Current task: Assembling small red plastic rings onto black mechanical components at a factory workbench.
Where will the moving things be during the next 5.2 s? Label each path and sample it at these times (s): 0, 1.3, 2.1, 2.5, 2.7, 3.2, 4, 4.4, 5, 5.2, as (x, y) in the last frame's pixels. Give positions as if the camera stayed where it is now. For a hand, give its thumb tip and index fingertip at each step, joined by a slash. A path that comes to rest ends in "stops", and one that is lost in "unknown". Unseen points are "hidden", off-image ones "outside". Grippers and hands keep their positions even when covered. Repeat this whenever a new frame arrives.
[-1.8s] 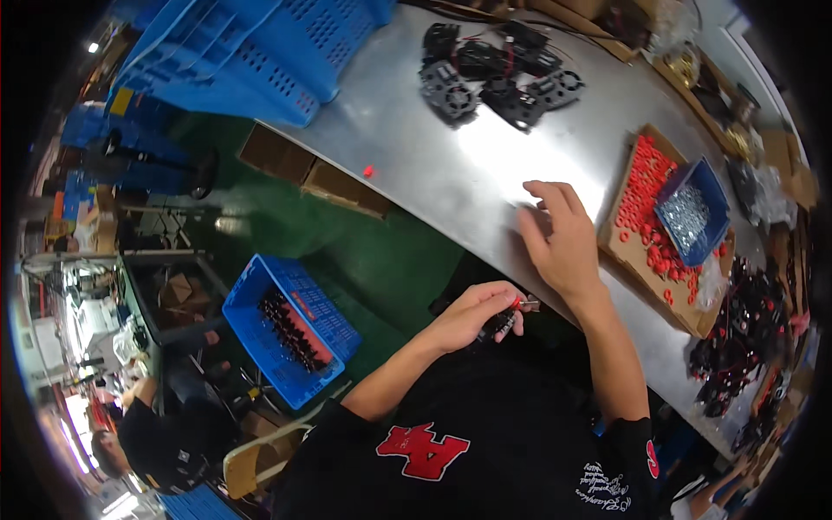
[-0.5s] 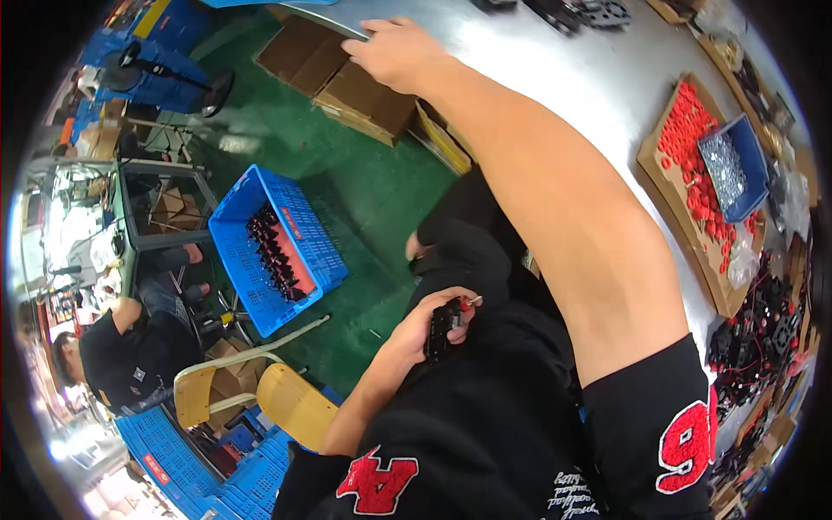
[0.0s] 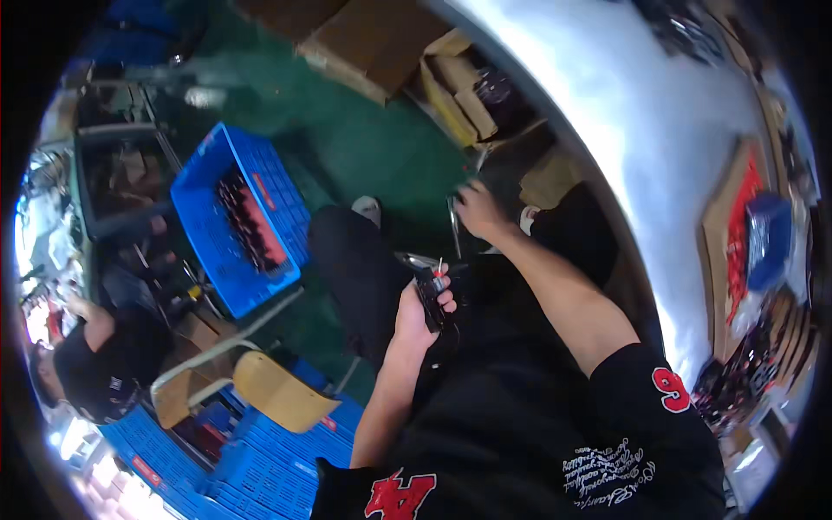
black plastic fan housing: (429, 299) (394, 264) (609, 382) (607, 411) (609, 398) (675, 373) (650, 407) (665, 392) (680, 328) (677, 309)
red knob with metal shaft: (438, 273) (392, 239) (629, 358) (630, 391) (629, 381) (686, 350) (684, 398) (688, 398) (686, 335) (674, 311)
small red plastic ring: hidden hidden hidden (707, 445) (704, 425) (745, 354) hidden hidden hidden hidden
left hand: (426, 271)/(445, 265) (378, 237)/(396, 235) (633, 353)/(634, 348) (635, 383)/(636, 382) (635, 369)/(636, 371) (694, 334)/(687, 327) (672, 389)/(666, 382) (683, 386)/(676, 360) (673, 347)/(685, 303) (664, 328)/(682, 287)
right hand: (461, 200)/(465, 192) (457, 178)/(456, 182) (614, 371)/(623, 359) (652, 401)/(661, 383) (646, 391)/(655, 373) (678, 362)/(693, 338) (675, 407)/(693, 395) (677, 404)/(695, 400) (673, 343)/(712, 331) (664, 325)/(716, 320)

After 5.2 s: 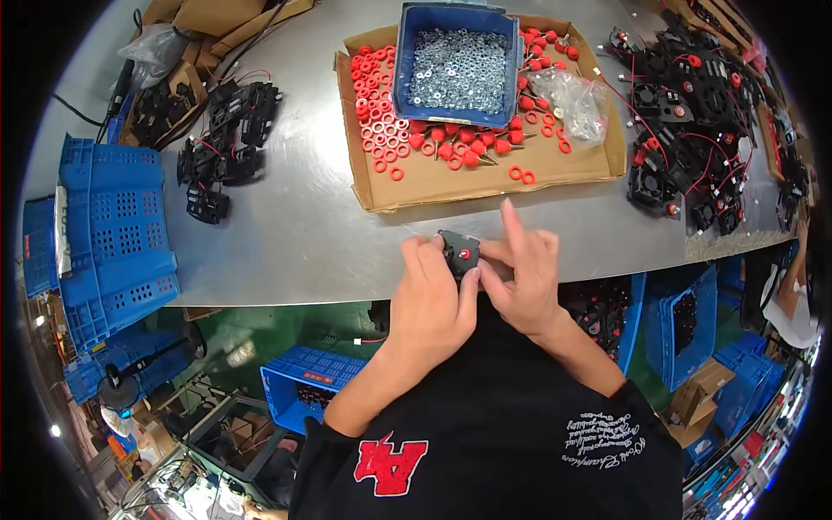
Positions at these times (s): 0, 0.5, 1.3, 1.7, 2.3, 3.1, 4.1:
small red plastic ring: hidden hidden (483, 248) (473, 257) (464, 255) (466, 253) (472, 256)
right hand: (489, 260)/(509, 204) (472, 172)/(472, 157) (498, 246)/(490, 235) (488, 253)/(476, 242) (593, 117)/(595, 116) (596, 116)/(598, 107) (487, 247)/(484, 242)

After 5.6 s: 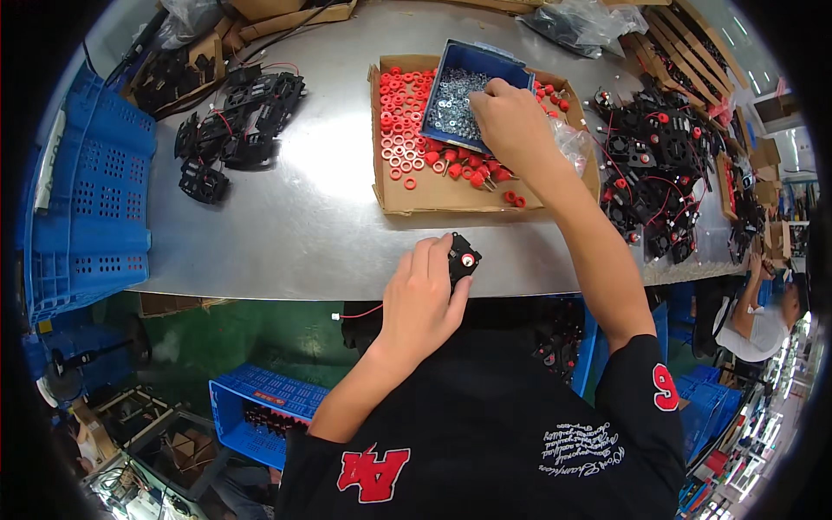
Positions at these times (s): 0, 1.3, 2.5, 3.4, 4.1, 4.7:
black plastic fan housing: (462, 260) (457, 262) (459, 261) (456, 263) (459, 296) (468, 311)
small red plastic ring: (468, 260) hidden (467, 263) hidden (465, 282) (472, 303)
small metal nut: hidden (458, 258) (467, 263) hidden (459, 282) (465, 301)
left hand: (465, 280)/(451, 238) (462, 283)/(450, 240) (461, 283)/(451, 239) (463, 283)/(450, 240) (469, 300)/(462, 261) (479, 322)/(466, 275)
right hand: (485, 108)/(488, 112) (479, 273)/(470, 258) (475, 282)/(483, 264) (478, 277)/(476, 256) (495, 307)/(493, 279) (504, 318)/(499, 296)

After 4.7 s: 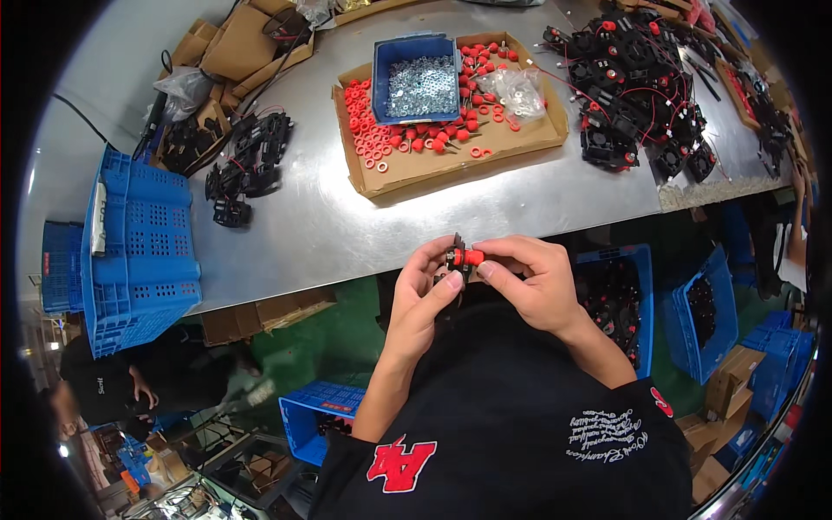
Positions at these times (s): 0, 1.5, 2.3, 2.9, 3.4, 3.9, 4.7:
black plastic fan housing: (455, 266) (688, 33) hidden hidden hidden hidden hidden
black plastic fan housing: hidden hidden hidden (440, 206) (505, 226) (435, 253) (406, 267)
left hand: (460, 272)/(453, 235) (456, 238)/(447, 225) (240, 180)/(235, 180) (435, 241)/(399, 206) (462, 252)/(462, 226) (473, 268)/(436, 233) (425, 270)/(429, 262)
right hand: (490, 266)/(481, 245) (683, 38)/(696, 39) (509, 218)/(520, 194) (449, 217)/(433, 204) (521, 216)/(507, 217) (500, 214)/(473, 220) (481, 126)/(482, 119)

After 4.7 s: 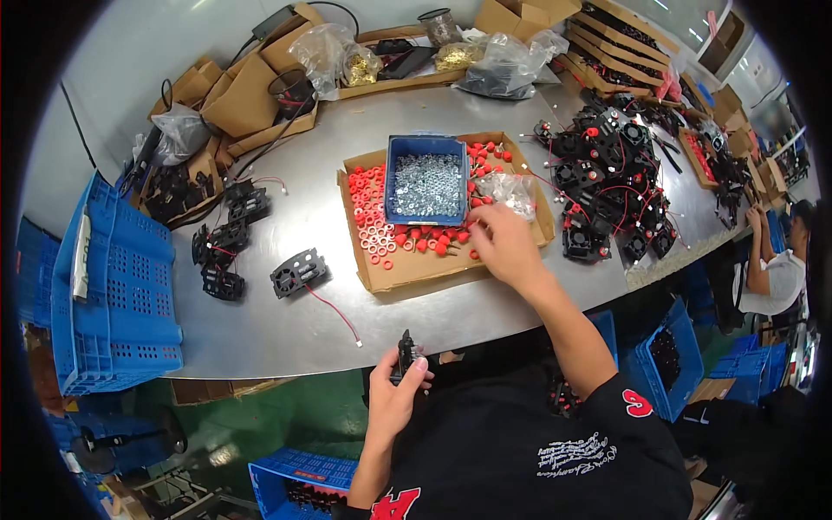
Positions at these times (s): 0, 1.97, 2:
black plastic fan housing: (406, 356) (393, 369) (395, 365)
left hand: (426, 361)/(426, 351) (406, 361)/(407, 350) (411, 361)/(411, 350)
right hand: (477, 226)/(478, 218) (374, 197)/(361, 188) (378, 202)/(365, 190)

